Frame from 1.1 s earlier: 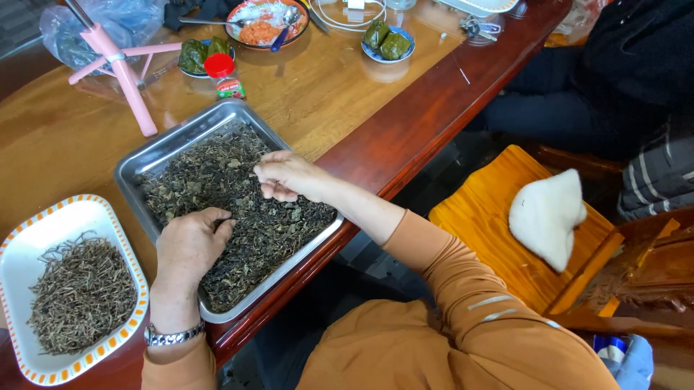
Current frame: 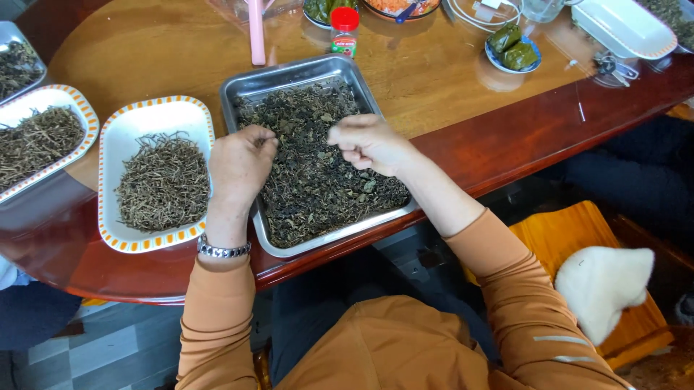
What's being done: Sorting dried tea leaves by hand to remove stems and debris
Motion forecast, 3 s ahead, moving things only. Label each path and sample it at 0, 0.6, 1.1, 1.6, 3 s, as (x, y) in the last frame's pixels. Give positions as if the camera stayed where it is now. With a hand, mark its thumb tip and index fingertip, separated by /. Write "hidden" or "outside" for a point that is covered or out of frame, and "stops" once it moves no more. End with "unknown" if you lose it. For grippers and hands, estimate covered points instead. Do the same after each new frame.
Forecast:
pinch of dried tea stems: (271, 138) (260, 132) (259, 121) (270, 131) (292, 154)
left hand: (273, 141)/(276, 135) (263, 134)/(263, 128) (254, 126)/(258, 121) (270, 138)/(271, 134) (285, 156)/(285, 168)
right hand: (328, 131)/(332, 138) (312, 175)/(302, 167) (267, 188)/(262, 184) (305, 151)/(296, 143) (314, 148)/(316, 155)

